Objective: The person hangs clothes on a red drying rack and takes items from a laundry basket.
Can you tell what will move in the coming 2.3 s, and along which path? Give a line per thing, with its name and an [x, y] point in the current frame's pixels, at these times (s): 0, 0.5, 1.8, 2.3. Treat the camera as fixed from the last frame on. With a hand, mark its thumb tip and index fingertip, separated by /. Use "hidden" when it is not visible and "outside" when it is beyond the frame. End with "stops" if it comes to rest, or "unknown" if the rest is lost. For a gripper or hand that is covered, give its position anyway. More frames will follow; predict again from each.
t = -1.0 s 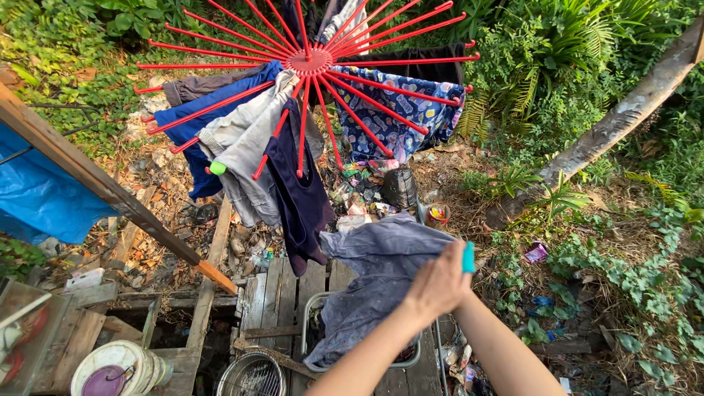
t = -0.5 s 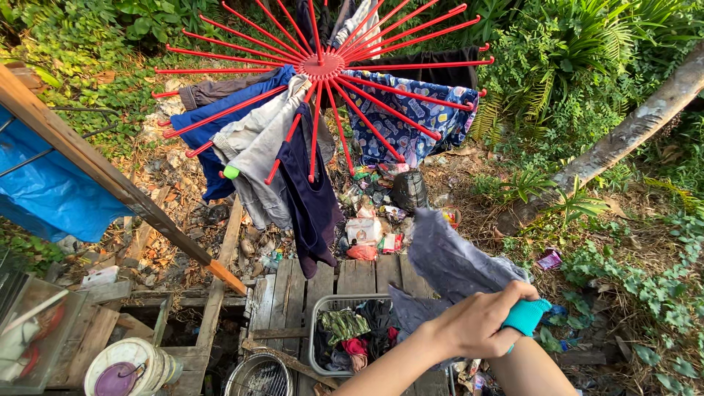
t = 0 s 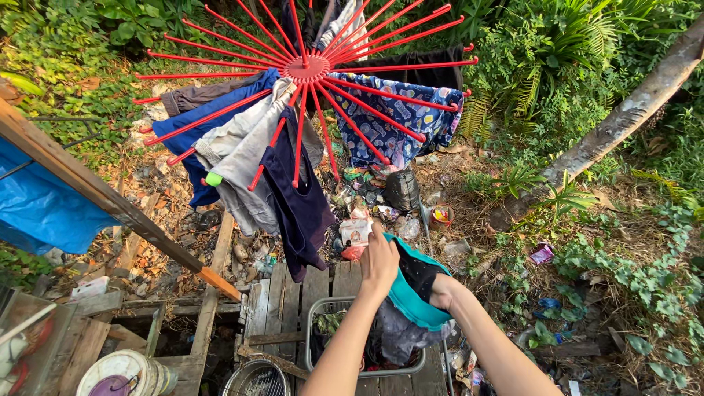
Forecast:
gray garment with teal waistband: [410, 299] [365, 275] [434, 246] [439, 260]
left hand: [392, 241]/[377, 227] [417, 251]/[407, 237] [316, 251]/[321, 261] [357, 221]/[357, 217]
right hand: [409, 271]/[399, 273] [421, 264]/[407, 264] [490, 204]/[482, 218] [515, 210]/[504, 227]

